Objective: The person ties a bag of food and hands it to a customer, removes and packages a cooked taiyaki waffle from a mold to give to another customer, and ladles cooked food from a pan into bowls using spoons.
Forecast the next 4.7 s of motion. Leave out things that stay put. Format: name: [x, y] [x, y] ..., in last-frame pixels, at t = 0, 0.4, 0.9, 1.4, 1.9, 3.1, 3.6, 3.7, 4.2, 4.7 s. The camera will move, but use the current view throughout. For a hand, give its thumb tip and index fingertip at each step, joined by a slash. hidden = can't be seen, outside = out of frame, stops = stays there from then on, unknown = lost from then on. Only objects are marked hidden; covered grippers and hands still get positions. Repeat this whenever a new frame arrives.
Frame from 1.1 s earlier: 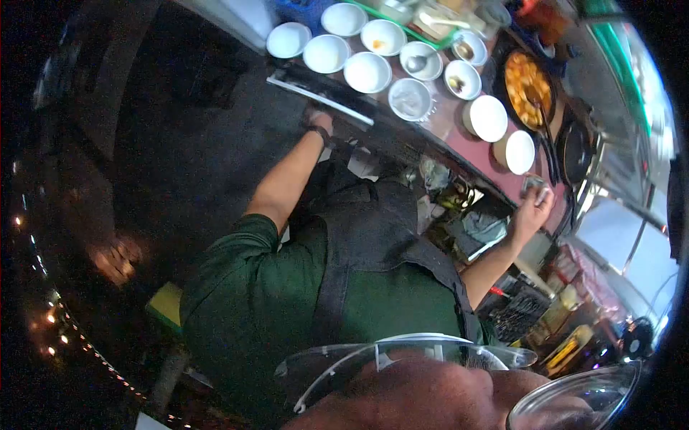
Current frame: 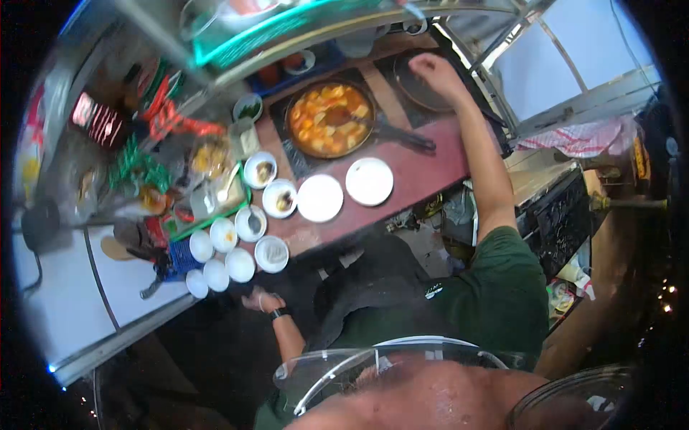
black-handled ladle: [361, 121] [361, 121] [361, 121] [361, 121] [361, 121] [288, 129] [282, 137] [279, 140] [287, 143] [285, 148]
metal serving spoon: hidden hidden hidden [442, 27] [412, 123] [358, 85] [380, 110] [391, 140] [355, 114] [335, 114]
left hand: [258, 286]/[244, 289] [393, 216]/[386, 177] [376, 199]/[344, 157] [357, 205]/[314, 169] [374, 188]/[333, 144] [290, 124]/[288, 119] [286, 134]/[281, 128] [282, 139]/[278, 132] [289, 142]/[285, 135] [290, 147]/[285, 140]
right hand: [409, 71]/[409, 70] [398, 39]/[402, 35] [418, 18]/[421, 11] [447, 23]/[447, 20] [422, 125]/[415, 122] [358, 76]/[357, 84] [395, 85]/[387, 96] [399, 112]/[393, 122] [360, 103]/[357, 107] [347, 92]/[342, 102]

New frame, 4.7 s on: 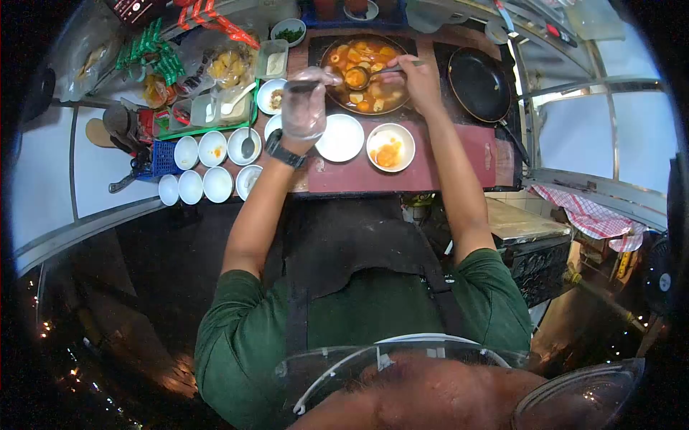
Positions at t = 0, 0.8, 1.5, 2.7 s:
black-handled ladle: [314, 85] [327, 79] [346, 62] [321, 131]
metal serving spoon: [378, 73] [411, 81] [398, 71] [402, 128]
left hand: [322, 86]/[320, 76] [333, 77]/[333, 67] [357, 65]/[356, 56] [335, 128]/[336, 117]
right hand: [400, 59]/[390, 65] [422, 66]/[416, 74] [409, 60]/[401, 65] [405, 139]/[403, 133]

